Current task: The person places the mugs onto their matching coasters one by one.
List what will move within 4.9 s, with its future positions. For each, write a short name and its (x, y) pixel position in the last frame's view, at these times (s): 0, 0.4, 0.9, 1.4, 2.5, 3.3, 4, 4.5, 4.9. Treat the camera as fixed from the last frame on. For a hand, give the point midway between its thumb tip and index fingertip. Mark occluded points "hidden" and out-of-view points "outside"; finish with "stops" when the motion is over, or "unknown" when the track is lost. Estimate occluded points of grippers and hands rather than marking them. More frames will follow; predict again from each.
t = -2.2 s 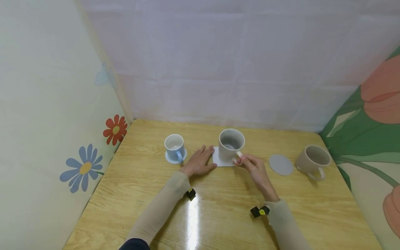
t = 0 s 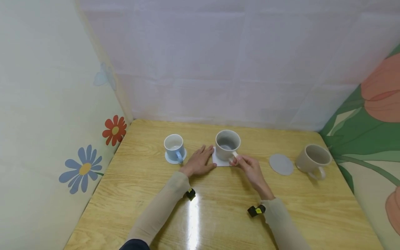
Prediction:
right hand: (239, 160) (237, 161) (237, 161) (236, 161) (235, 162) (241, 162) (245, 161) (249, 161) (255, 161)

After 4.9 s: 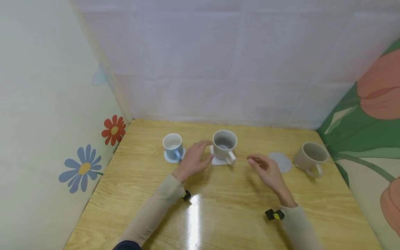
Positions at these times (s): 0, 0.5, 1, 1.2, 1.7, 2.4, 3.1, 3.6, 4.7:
left hand: (216, 150) (219, 150) (224, 149) (226, 148) (230, 148) (238, 150) (247, 153) (255, 153) (269, 154)
right hand: (253, 159) (261, 159) (267, 159) (269, 158) (277, 158) (288, 158) (300, 159) (309, 159) (323, 163)

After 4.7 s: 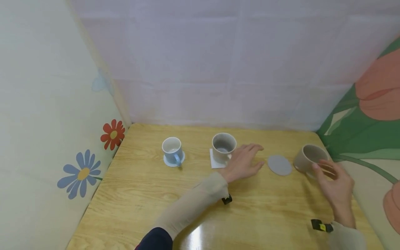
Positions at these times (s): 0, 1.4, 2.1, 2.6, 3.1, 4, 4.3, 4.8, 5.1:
left hand: (269, 157) (278, 163) stops
right hand: (324, 165) (329, 169) (327, 171) (325, 171) (320, 172) (319, 175) (320, 175) (325, 173) (327, 173)

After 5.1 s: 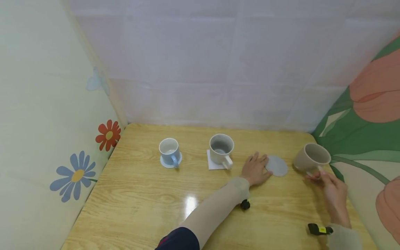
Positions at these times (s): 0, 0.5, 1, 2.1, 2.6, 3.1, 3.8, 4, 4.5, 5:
taupe ceramic mug: (312, 158) (312, 157) (313, 157) (306, 156) (303, 154) (300, 153) (296, 153) (295, 153) (294, 154) (291, 155)
right hand: (323, 174) (325, 174) (325, 174) (319, 172) (316, 170) (314, 170) (310, 169) (309, 169) (308, 170) (305, 171)

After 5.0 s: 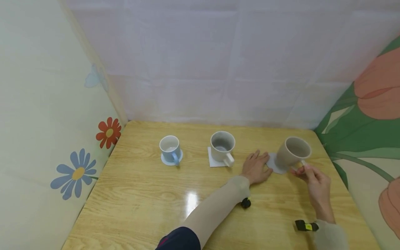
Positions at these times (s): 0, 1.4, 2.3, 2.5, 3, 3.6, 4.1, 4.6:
taupe ceramic mug: (293, 153) (288, 154) stops
right hand: (307, 169) (301, 170) (300, 170) (299, 170) stops

